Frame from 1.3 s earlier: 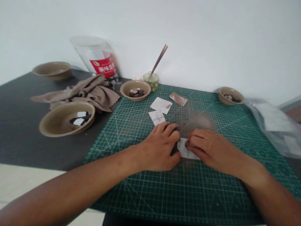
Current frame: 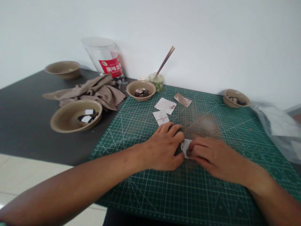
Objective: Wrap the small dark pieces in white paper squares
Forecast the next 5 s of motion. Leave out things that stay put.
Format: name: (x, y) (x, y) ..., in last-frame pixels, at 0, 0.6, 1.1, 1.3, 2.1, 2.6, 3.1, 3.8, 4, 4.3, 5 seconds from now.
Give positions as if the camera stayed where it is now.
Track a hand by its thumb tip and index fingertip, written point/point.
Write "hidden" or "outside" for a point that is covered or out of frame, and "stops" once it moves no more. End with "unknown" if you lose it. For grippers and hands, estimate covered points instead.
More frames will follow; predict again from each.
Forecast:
small dark brown piece: (189, 153) (194, 149) (187, 149) (194, 147) (189, 153) (188, 145) (192, 153) (194, 153) (189, 144) (187, 147) (188, 145)
right hand: (194, 155)/(194, 159) (195, 153)/(195, 158) (194, 152)/(193, 156) (195, 151)/(197, 156) (193, 156)/(193, 161) (193, 151)/(192, 154) (195, 154)/(194, 159) (196, 156)/(196, 160) (194, 149)/(194, 152) stops

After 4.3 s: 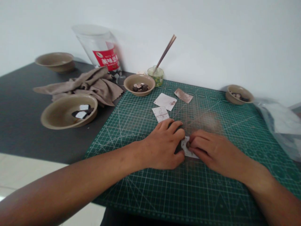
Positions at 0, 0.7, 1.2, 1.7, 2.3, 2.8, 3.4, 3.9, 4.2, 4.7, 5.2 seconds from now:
small dark brown piece: (188, 145) (190, 143) (197, 147) (189, 148) (198, 151) (189, 145) (198, 149) (194, 152) (197, 144) (193, 152) (190, 142)
right hand: (195, 149)/(194, 153) (196, 149)/(195, 152) (198, 152)/(197, 156) (196, 151)/(196, 156) (199, 153)/(200, 159) (197, 150)/(195, 153) (200, 152)/(200, 157) (198, 155)/(197, 160) (199, 149)/(199, 152) (197, 154)/(196, 159) (196, 147)/(196, 150)

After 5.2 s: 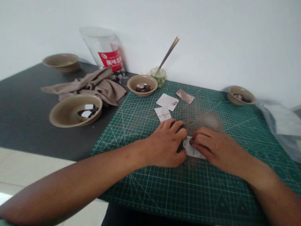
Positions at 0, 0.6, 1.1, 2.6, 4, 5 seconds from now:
small dark brown piece: (191, 141) (192, 150) (192, 141) (195, 144) (194, 139) (189, 146)
right hand: (197, 146)/(197, 149) (196, 153)/(196, 156) (196, 145)/(194, 148) (197, 150)/(196, 154) (199, 144)/(199, 146) (196, 149)/(196, 153)

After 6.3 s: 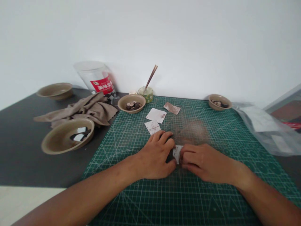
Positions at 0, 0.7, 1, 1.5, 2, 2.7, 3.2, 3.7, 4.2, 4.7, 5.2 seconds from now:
small dark brown piece: (181, 161) (177, 155) (182, 157) (184, 146) (182, 156) (181, 155) (184, 146) (186, 158) (178, 157) (185, 147) (188, 158)
right hand: (185, 161)/(187, 164) (183, 157)/(184, 160) (186, 159)/(187, 161) (186, 151)/(188, 156) (185, 157)/(187, 161) (186, 156)/(185, 159) (186, 151)/(189, 155) (187, 159)/(189, 163) (184, 161)/(184, 164) (188, 152)/(189, 156) (188, 158)/(191, 162)

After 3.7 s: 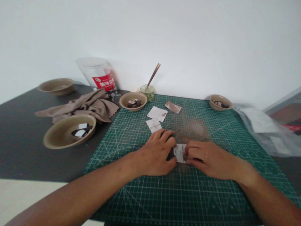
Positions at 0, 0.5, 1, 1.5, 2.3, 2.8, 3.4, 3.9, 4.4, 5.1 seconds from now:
small dark brown piece: (185, 157) (178, 156) (185, 145) (188, 156) (181, 156) (185, 142) (194, 129) (194, 125) (194, 131) (191, 129)
dark gray sanding pad: (171, 154) (169, 155) (169, 153) (171, 155) (170, 154) (170, 153) (182, 135) (184, 132) (185, 131) (187, 137)
left hand: (172, 159)/(174, 148) (173, 158)/(173, 149) (173, 158)/(174, 148) (173, 159)/(174, 148) (172, 159)/(174, 148) (172, 158)/(174, 149) (191, 139)/(190, 129) (192, 132)/(195, 125) (200, 138)/(201, 131) (193, 123)/(194, 123)
right hand: (187, 158)/(189, 162) (184, 159)/(184, 162) (188, 151)/(189, 154) (188, 157)/(191, 160) (186, 158)/(187, 161) (185, 147)/(186, 150) (200, 129)/(200, 131) (202, 126)/(199, 130) (200, 132)/(198, 129) (195, 132)/(196, 129)

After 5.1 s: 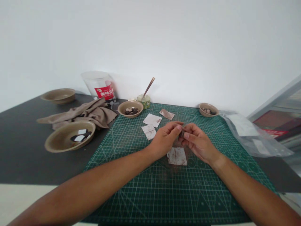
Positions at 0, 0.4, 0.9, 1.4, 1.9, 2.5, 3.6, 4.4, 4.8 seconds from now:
small dark brown piece: (182, 133) (184, 130) (185, 129) (184, 133) (188, 135) (198, 133) (185, 134) stops
left hand: (183, 128)/(185, 128) (186, 134)/(186, 128) (184, 132)/(187, 127) (183, 131)/(183, 134) (186, 136)/(188, 135) (171, 126)/(175, 115) (186, 140)/(188, 132) (183, 139)/(187, 132) (183, 130)/(186, 134)
right hand: (184, 135)/(186, 133) (186, 133)/(188, 129) (186, 132)/(189, 130) (186, 136)/(187, 133) (192, 137)/(190, 135) (197, 133)/(196, 132) (189, 133)/(188, 134) (187, 134)/(183, 130) (186, 136)/(179, 129)

